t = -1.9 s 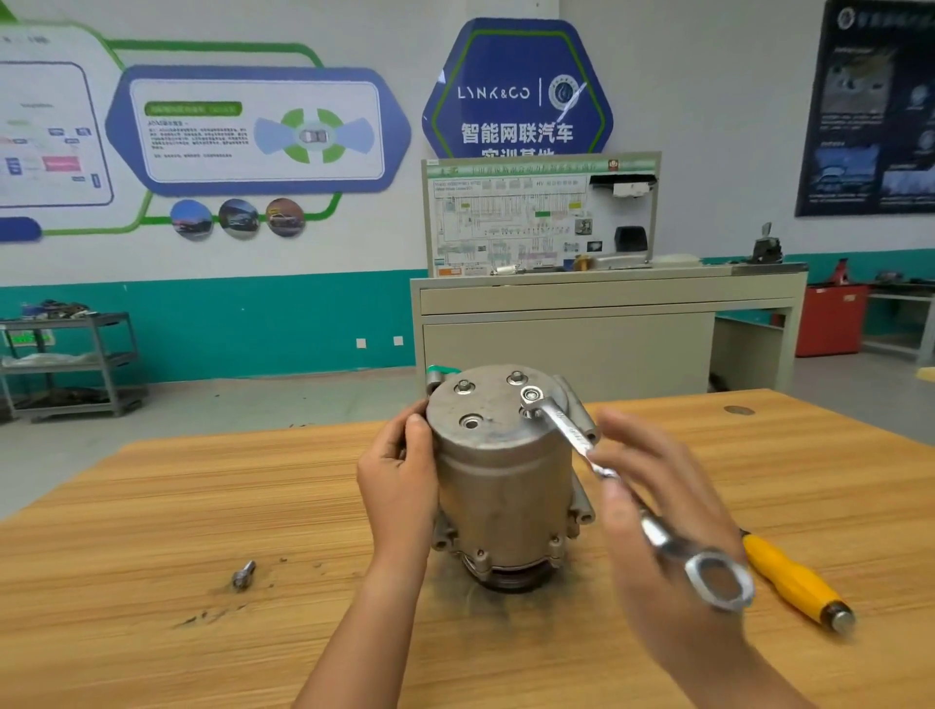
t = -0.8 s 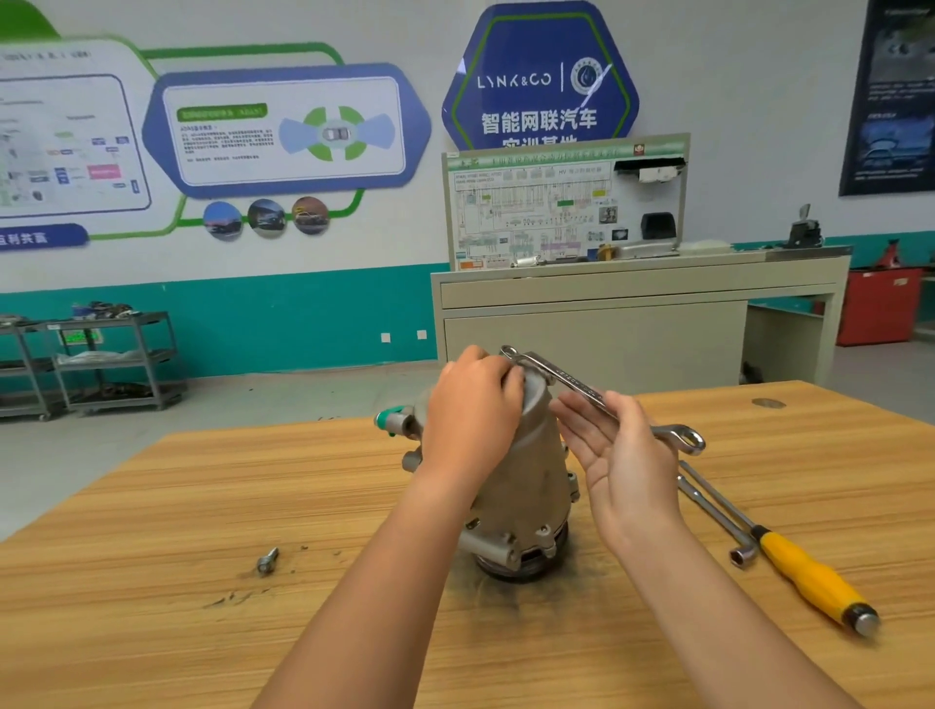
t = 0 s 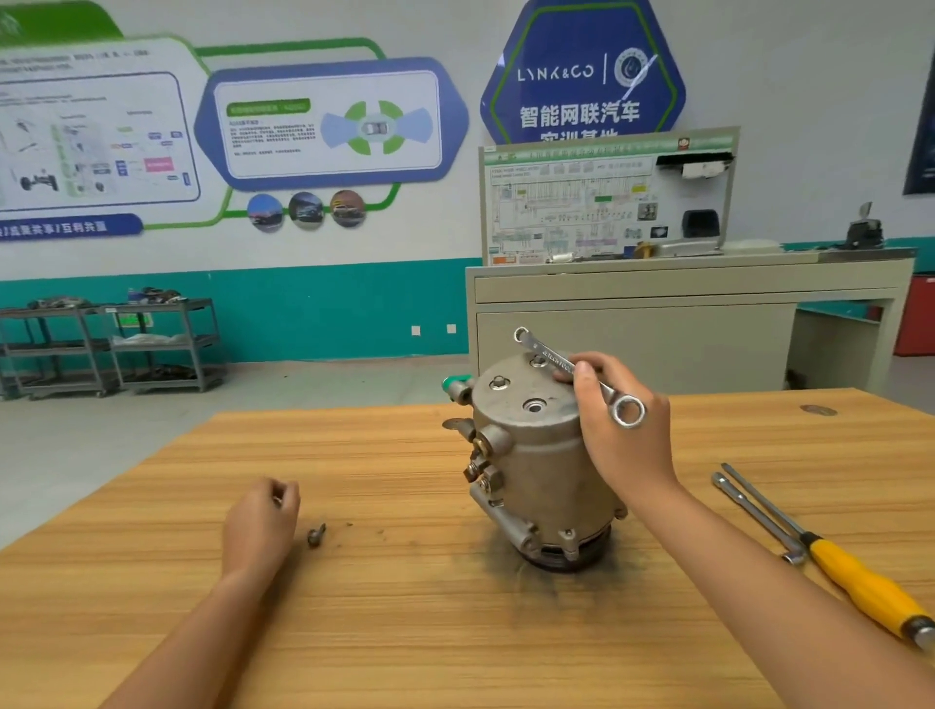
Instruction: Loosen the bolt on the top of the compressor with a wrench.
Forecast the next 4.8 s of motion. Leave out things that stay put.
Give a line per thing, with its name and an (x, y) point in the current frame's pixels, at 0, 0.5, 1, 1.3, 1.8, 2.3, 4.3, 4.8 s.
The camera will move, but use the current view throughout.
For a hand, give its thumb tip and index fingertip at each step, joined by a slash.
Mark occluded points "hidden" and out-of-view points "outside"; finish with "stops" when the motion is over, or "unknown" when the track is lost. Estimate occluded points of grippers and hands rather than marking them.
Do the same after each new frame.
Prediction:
silver offset ring wrench: (576, 373) (605, 377) (694, 362) (684, 374) (657, 380) (642, 383) hidden (623, 339)
grey metal compressor: (546, 465) (556, 460) (575, 456) (585, 458) (579, 459) (563, 461) hidden (584, 456)
short steel bolt: (278, 500) (288, 517) (299, 534) stops
short steel bolt: (500, 383) (500, 383) (500, 383) (500, 383) (500, 383) (535, 368) hidden (549, 381)
left hand: (286, 483)/(287, 499) (299, 480)/(301, 500) (487, 415)/(475, 395) (567, 413)/(530, 385) (560, 410)/(525, 389) (481, 348)/(486, 354) unknown
right hand: (582, 362)/(565, 360) (615, 368)/(593, 367) (704, 344)/(676, 356) (698, 352)/(669, 366) (669, 360)/(648, 377) (660, 361)/(661, 343) unknown

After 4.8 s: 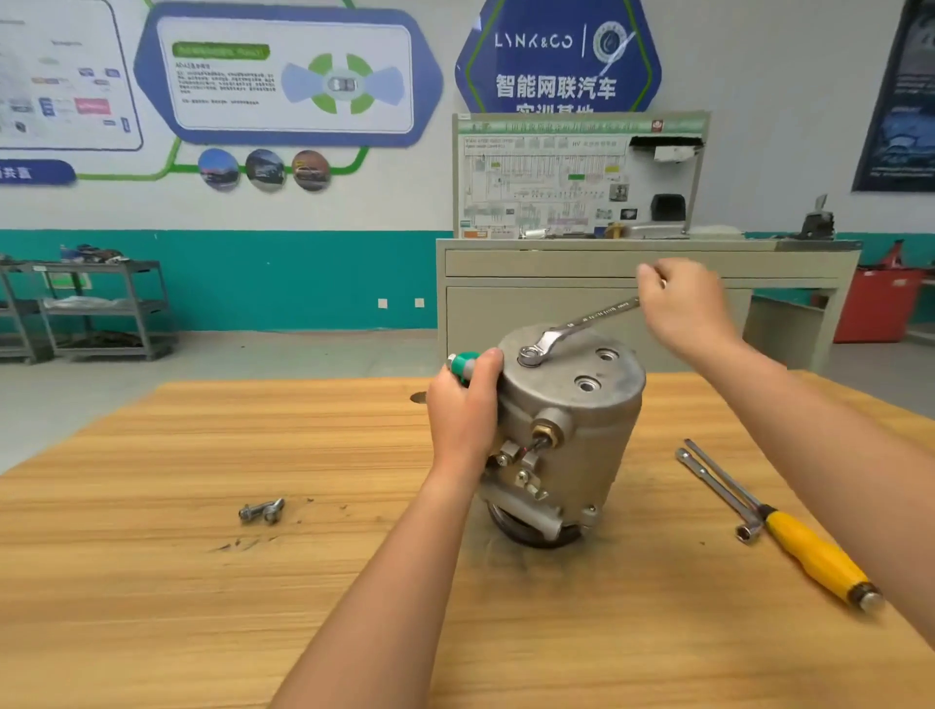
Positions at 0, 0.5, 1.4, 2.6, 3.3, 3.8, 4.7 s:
silver offset ring wrench: (602, 314) (416, 353) hidden (449, 334) (552, 305) (660, 434) (448, 370)
grey metal compressor: (558, 434) (560, 440) (557, 442) (570, 443) (574, 437) (583, 439) (596, 439)
short steel bolt: (529, 355) hidden hidden hidden (536, 365) (559, 369) (569, 372)
left hand: (500, 350)/(493, 374) (497, 356)/(496, 370) (507, 357)/(503, 382) (509, 367)/(512, 375) (513, 365)/(504, 392) (520, 368)/(519, 387) (539, 385)/(533, 376)
right hand: (643, 262)/(640, 305) (321, 371)/(350, 368) (423, 304)/(448, 244) (306, 379)/(300, 259) (536, 241)/(566, 240) (721, 449)/(668, 441) (401, 372)/(400, 367)

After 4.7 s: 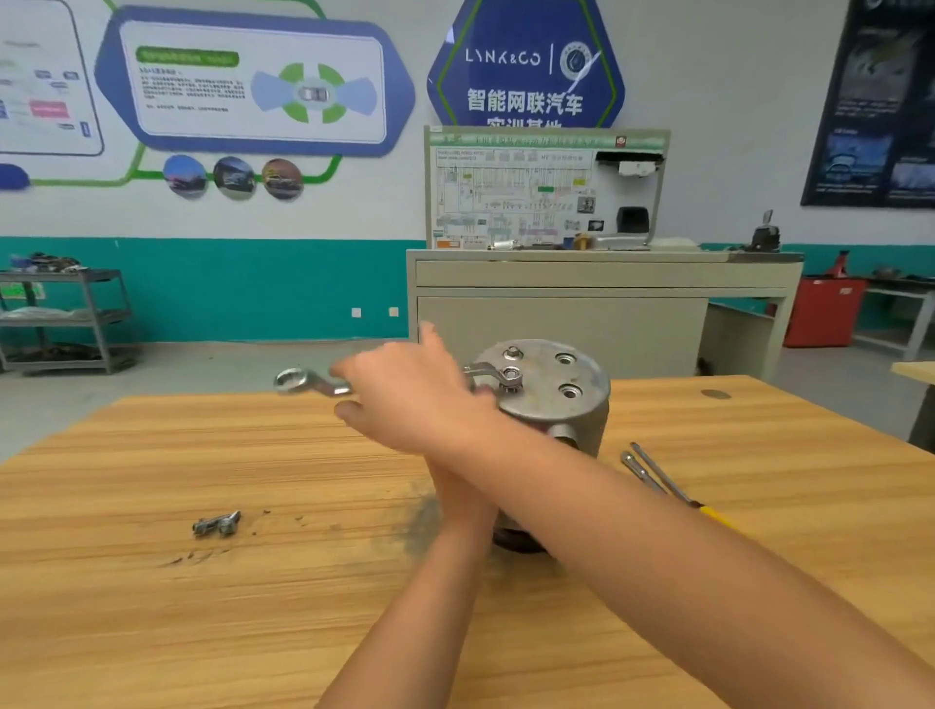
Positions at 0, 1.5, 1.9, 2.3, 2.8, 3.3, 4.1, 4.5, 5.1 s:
silver offset ring wrench: (394, 380) (577, 329) (413, 381) (615, 368) (494, 327) (556, 450) (363, 310) (509, 469) (595, 394)
grey metal compressor: (538, 441) (539, 445) (538, 442) (527, 444) (539, 450) (531, 443) (546, 459) (531, 434) (522, 444)
short steel bolt: (511, 380) (511, 380) (506, 377) (491, 378) (510, 380) (481, 381) (494, 376) (500, 375) (275, 462)
left hand: (481, 393)/(477, 385) (478, 387)/(478, 386) (486, 406)/(486, 403) (466, 388)/(466, 396) (485, 390)/(480, 389) (467, 389)/(468, 396) (494, 396)/(490, 394) (479, 390)/(411, 374) (497, 358)/(502, 339)
right hand: (348, 383)/(349, 378) (621, 274)/(612, 278) (287, 378)/(316, 394) (693, 337)/(672, 333) (471, 288)/(473, 297) (578, 467)/(541, 477) (395, 309)/(374, 307) (475, 542)/(440, 531) (607, 407)/(578, 389)

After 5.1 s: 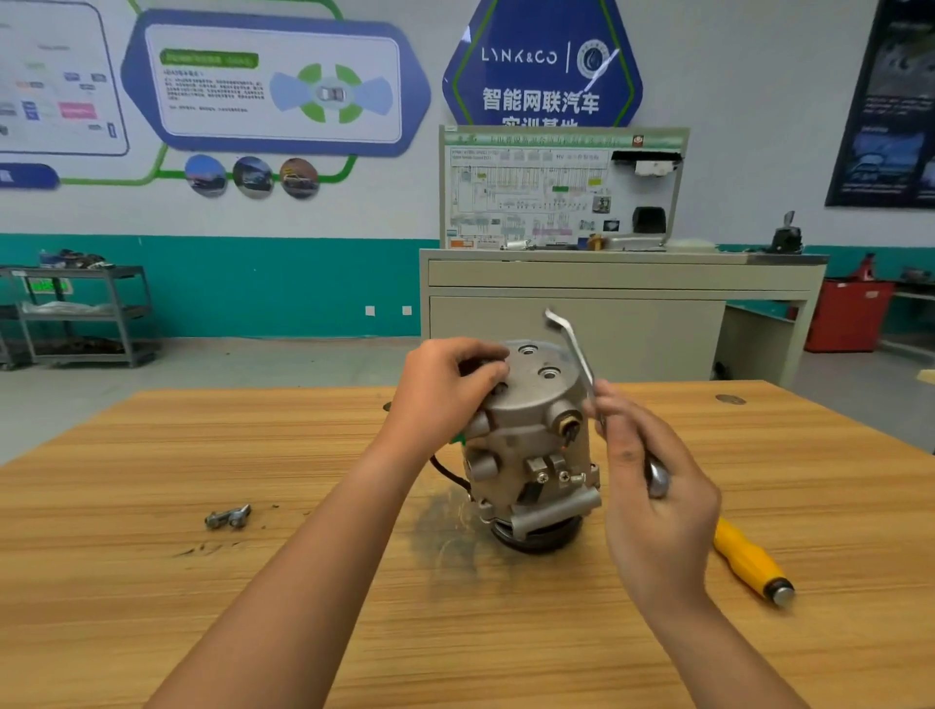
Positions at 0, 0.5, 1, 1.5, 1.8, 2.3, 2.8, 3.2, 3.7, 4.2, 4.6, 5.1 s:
silver offset ring wrench: (596, 398) (584, 367) (565, 378) (776, 543) (712, 580) (655, 579) (656, 592) (640, 570) (597, 583) (611, 561) (683, 358) (604, 354)
grey metal compressor: (526, 446) (532, 447) (524, 448) (535, 448) (535, 448) (547, 448) (545, 447) (539, 447) (457, 466) (492, 457) (486, 455) (504, 453)
short steel bolt: (283, 457) (180, 496) (210, 512) stops
left hand: (501, 359)/(507, 341) (169, 498)/(173, 486) (203, 498)/(203, 484) (430, 381)/(449, 408) (417, 416)/(445, 438) (496, 353)/(518, 372) (474, 373)/(512, 388) (467, 390)/(496, 385) (371, 399)/(391, 388) (414, 413)/(427, 390) (416, 418)/(423, 397) (441, 407)/(443, 385)
right hand: (607, 412)/(579, 393) (573, 400)/(565, 379) (565, 404)/(566, 376) (724, 358)/(688, 389) (610, 409)/(641, 469) (605, 422)/(602, 410) (619, 448)/(601, 438) (607, 407)/(594, 445) (531, 424)/(520, 470) (564, 401)/(563, 447) (841, 208)/(805, 257) (757, 258)/(708, 308)

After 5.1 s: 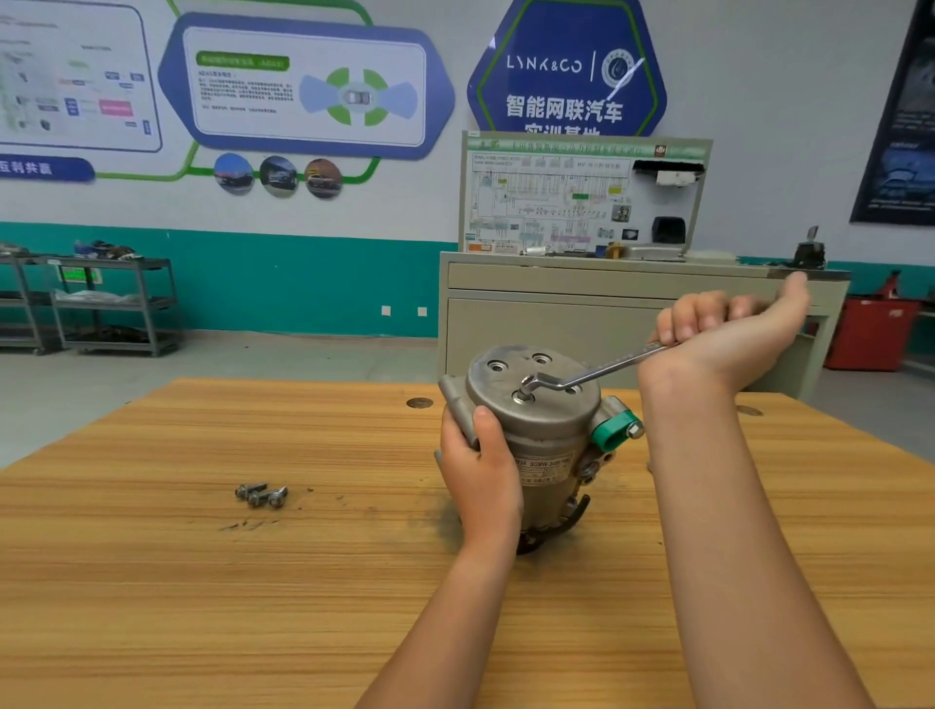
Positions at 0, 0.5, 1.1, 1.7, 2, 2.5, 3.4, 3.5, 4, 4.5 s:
silver offset ring wrench: (636, 357) (616, 317) (634, 362) (626, 403) (631, 392) (609, 366) (520, 455) (592, 443) (516, 334) (582, 448)
left hand: (479, 401)/(479, 381) (466, 408)/(469, 386) (478, 408)/(474, 385) (459, 407)/(460, 388) (463, 409)/(468, 393) (451, 399)/(478, 391) (471, 402)/(452, 383) (470, 397)/(441, 367) (496, 394)/(462, 361) (474, 404)/(437, 372)
right hand: (784, 273)/(737, 318) (718, 202)/(688, 231) (736, 298)/(722, 298) (746, 379)/(736, 376) (746, 356)/(732, 352) (660, 325)/(666, 321) (495, 492)/(463, 511) (697, 448)/(622, 450) (433, 287)/(474, 271) (666, 481)/(631, 447)

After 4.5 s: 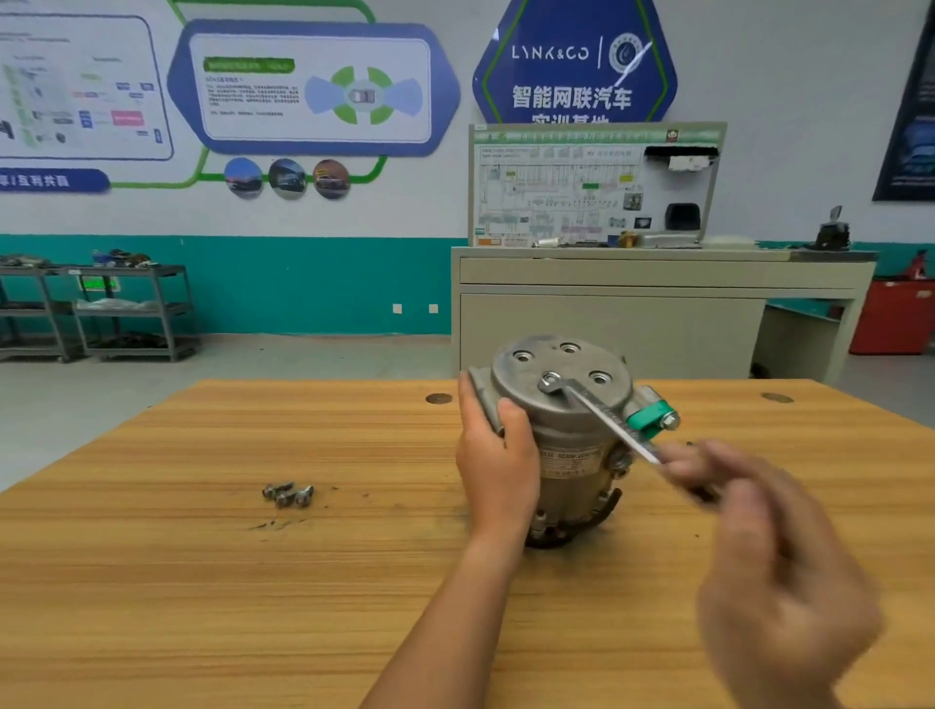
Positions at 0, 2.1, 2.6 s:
silver offset ring wrench: (631, 439) (581, 463) (566, 333)
left hand: (503, 397)/(462, 366) (498, 398)/(468, 366) (511, 389)/(470, 348)
right hand: (727, 471)/(685, 436) (585, 448)/(551, 439) (527, 264)/(566, 305)

